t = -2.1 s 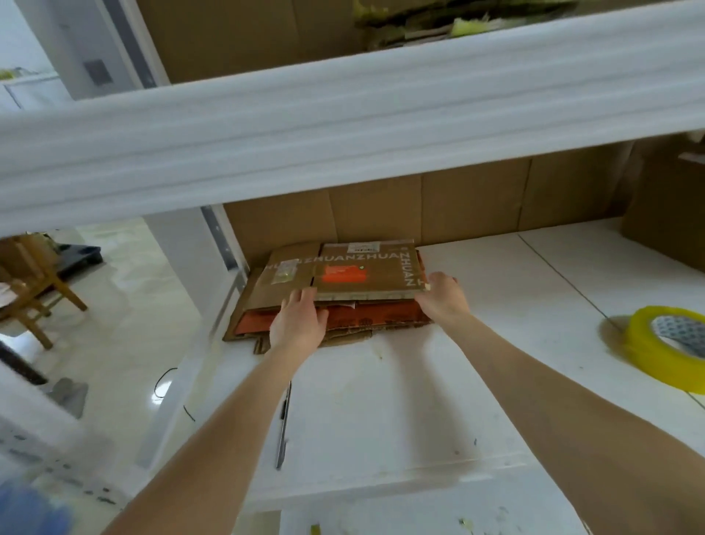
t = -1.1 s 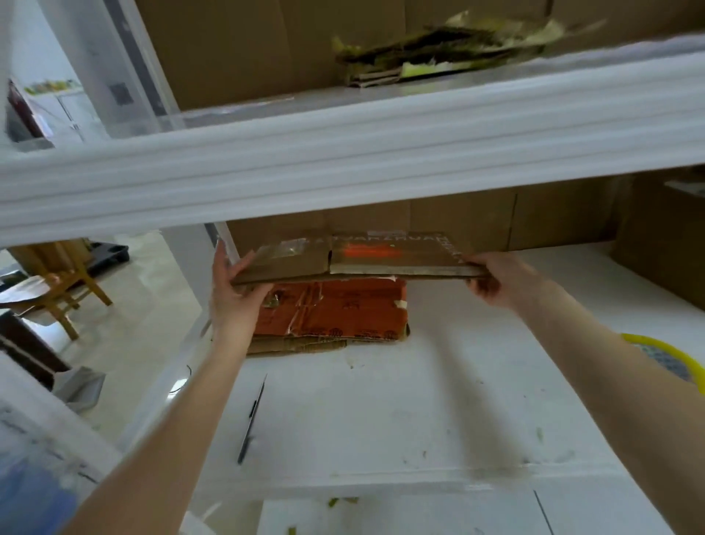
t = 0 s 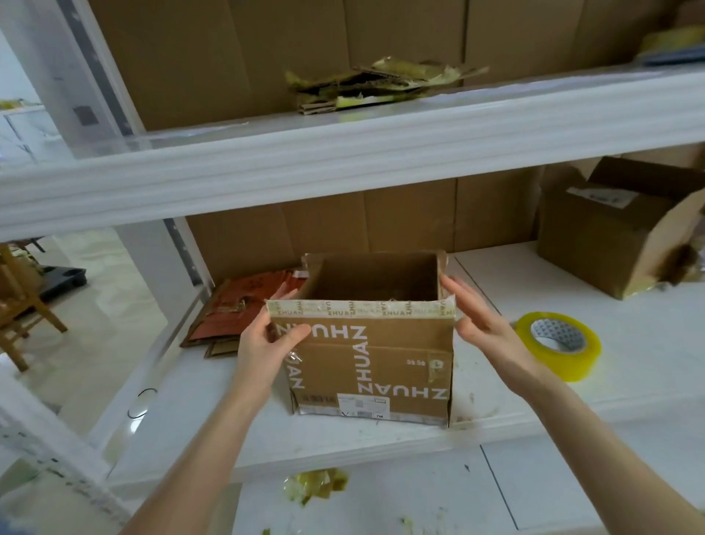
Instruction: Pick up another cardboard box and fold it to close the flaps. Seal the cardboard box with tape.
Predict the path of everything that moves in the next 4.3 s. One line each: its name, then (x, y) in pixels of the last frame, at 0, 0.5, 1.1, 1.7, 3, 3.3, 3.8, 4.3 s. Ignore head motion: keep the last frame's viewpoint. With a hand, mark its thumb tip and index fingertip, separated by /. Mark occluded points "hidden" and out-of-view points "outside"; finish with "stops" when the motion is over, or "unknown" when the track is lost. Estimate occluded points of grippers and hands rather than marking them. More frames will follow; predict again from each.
yellow tape roll: (557, 344) (557, 344) (557, 344) (557, 344) (386, 288) (363, 278) (350, 279) (347, 283)
left hand: (309, 326)/(298, 297) (328, 329)/(330, 337) (373, 349)/(357, 294) (393, 356)/(383, 297) (325, 243)/(337, 270) (314, 268)/(317, 278) (278, 304)/(282, 312) (315, 318)/(320, 340)
right hand: (453, 317)/(438, 275) (436, 306)/(434, 319) (420, 306)/(437, 275) (409, 300)/(412, 289) (338, 248)/(352, 256) (345, 269)/(356, 252) (326, 268)/(322, 236) (329, 270)/(337, 251)

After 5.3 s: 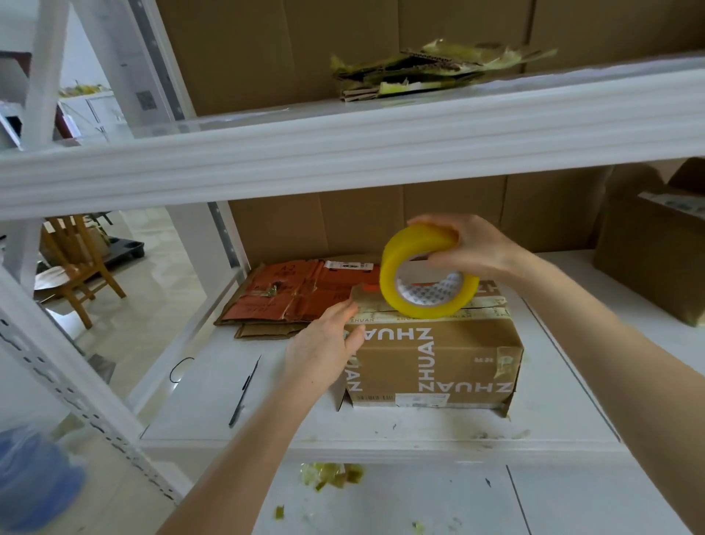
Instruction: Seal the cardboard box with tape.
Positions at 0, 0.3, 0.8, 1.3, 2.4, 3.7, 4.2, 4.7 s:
brown ZHUAN cardboard box: (432, 347) (444, 352) (445, 350) (449, 343) (497, 340) (469, 339) (449, 345) (417, 343)
yellow tape roll: (428, 272) (448, 274) (451, 274) (531, 271) (652, 319) (572, 352) (550, 348) (550, 348)
slim metal knife: (243, 394) (243, 394) (243, 394) (243, 394) (243, 394) (243, 394) (243, 394) (252, 373)
left hand: (363, 319)/(359, 294) (380, 317)/(379, 287) (420, 358)/(397, 296) (429, 359)/(413, 292) (474, 364)/(453, 296) (529, 346)/(484, 294) (420, 287)/(412, 276) (247, 395)/(239, 384)
right hand: (426, 263)/(405, 223) (439, 266)/(444, 230) (448, 269)/(448, 234) (511, 262)/(499, 218) (582, 295)/(577, 280) (516, 316)/(511, 318) (450, 283)/(450, 273) (388, 282)/(391, 273)

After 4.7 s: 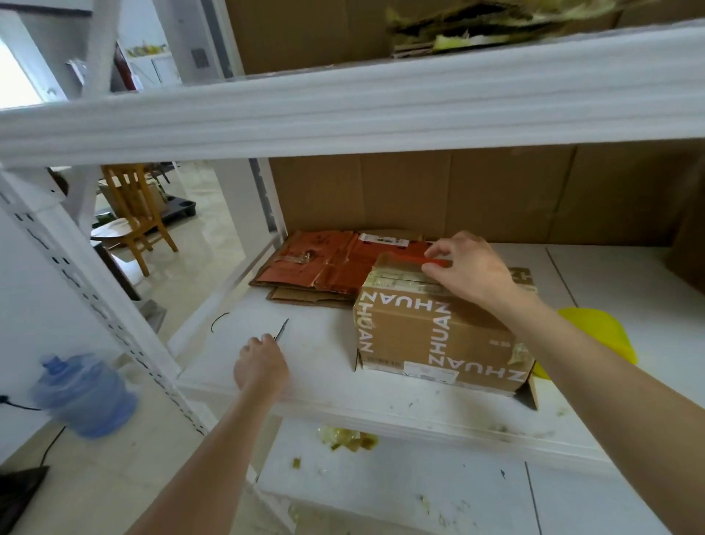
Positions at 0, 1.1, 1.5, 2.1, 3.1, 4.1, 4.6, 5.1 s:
yellow tape roll: (593, 340) (633, 356) (657, 373) (661, 376) (672, 378) (683, 374) (704, 375) outside
slim metal knife: (278, 334) (522, 295) (525, 293) (562, 315) hidden hidden (596, 329) (609, 346)
left hand: (271, 354)/(265, 343) (515, 298)/(499, 295) (518, 295)/(500, 296) (534, 315)/(546, 308) (540, 316)/(550, 309) (556, 321)/(561, 318) (570, 338)/(573, 324) (598, 341)/(590, 330)
right hand: (420, 260)/(425, 250) (572, 318)/(565, 314) (576, 314)/(567, 314) (588, 311)/(579, 324) (597, 312)/(584, 324) (608, 308)/(594, 317) (642, 304)/(623, 309) (698, 307)/(696, 315)

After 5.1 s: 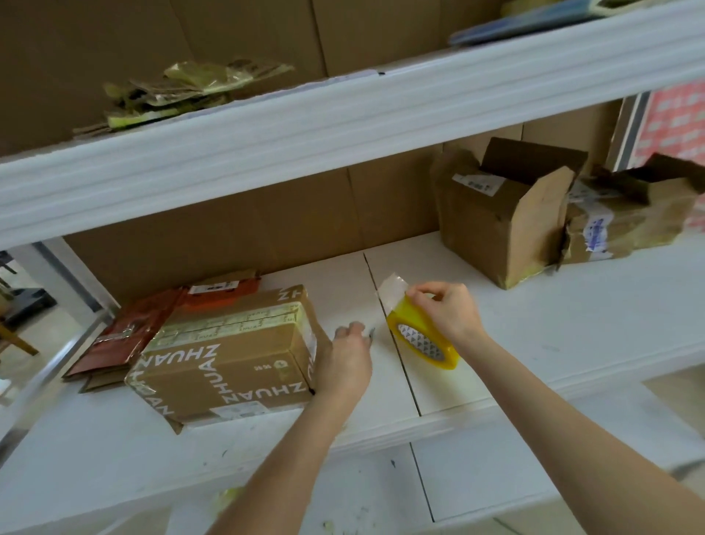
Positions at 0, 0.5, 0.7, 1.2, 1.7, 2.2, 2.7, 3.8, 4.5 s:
brown ZHUAN cardboard box: (226, 355) (226, 355) (226, 355) (229, 355) (234, 357) (219, 366) (253, 260) (273, 336) (273, 337)
slim metal knife: (370, 335) (343, 369) (343, 369) (343, 369) (343, 369) (343, 369) (343, 369) (343, 369) (334, 306)
left hand: (361, 334)/(360, 325) (393, 297)/(386, 303) (370, 287)/(367, 277) (226, 333)/(230, 309) (196, 344)/(192, 322) (243, 397)/(205, 373) (219, 274)/(185, 245) (290, 332)/(282, 296) (260, 315)/(253, 295)
right hand: (407, 287)/(406, 294) (406, 302)/(407, 286) (402, 332)/(405, 310) (248, 331)/(283, 295) (264, 321)/(273, 298) (251, 342)/(283, 299) (278, 268)/(310, 248) (336, 302)/(340, 305) (351, 323)/(353, 337)

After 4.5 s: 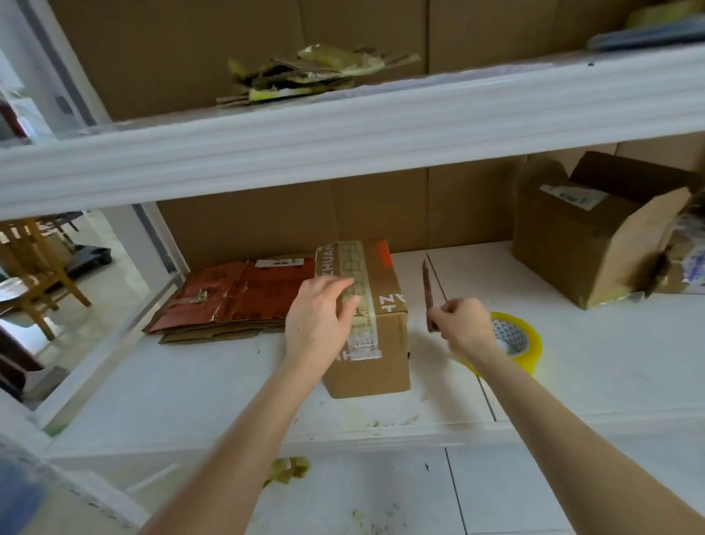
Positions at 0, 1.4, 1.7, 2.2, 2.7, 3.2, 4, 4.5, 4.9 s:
yellow tape roll: (504, 345) (493, 340) (471, 311) (478, 300) (455, 331) (458, 346) (448, 319) (427, 308) (430, 311)
slim metal knife: (427, 296) (258, 366) stops
left hand: (355, 293)/(348, 273) (379, 329)/(372, 286) (388, 309)/(376, 265) (423, 240)/(421, 251) (315, 261)/(318, 269) (281, 298)/(287, 303) (282, 313)/(285, 315) (303, 309)/(311, 314) (309, 305)/(311, 307)
right hand: (432, 316)/(433, 330) (479, 342)/(477, 329) (456, 301)/(458, 302) (446, 277)/(446, 280) (466, 313)/(449, 317) (442, 324)/(444, 331) (428, 302)/(448, 293) (415, 295)/(428, 297) (409, 298)/(427, 305)

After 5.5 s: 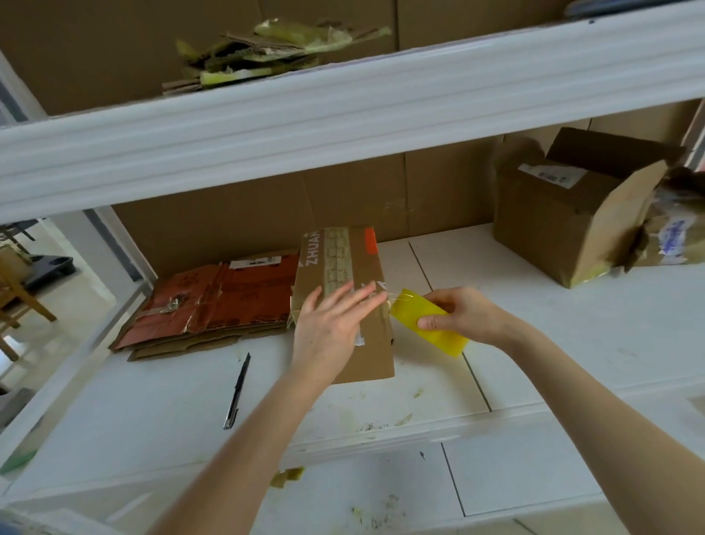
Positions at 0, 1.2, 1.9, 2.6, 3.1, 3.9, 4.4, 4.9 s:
yellow tape roll: (428, 322) (430, 334) (441, 324) (446, 323) (449, 331) (447, 327) (456, 336) (435, 336)
slim metal knife: (237, 392) (237, 376) (384, 277) (390, 296) (421, 313) (414, 322) (416, 329) (259, 331)
left hand: (352, 323)/(377, 291) (245, 387)/(229, 383) (368, 284)/(362, 281) (363, 304)/(363, 300) (386, 331)/(392, 310) (381, 339)/(390, 332) (385, 334)/(391, 326) (251, 344)/(246, 321)
right hand: (412, 320)/(414, 312) (402, 298)/(404, 294) (416, 292)/(418, 281) (415, 299)/(412, 297) (426, 290)/(418, 295) (423, 289)/(416, 295) (431, 289)/(428, 303) (417, 288)/(413, 300)

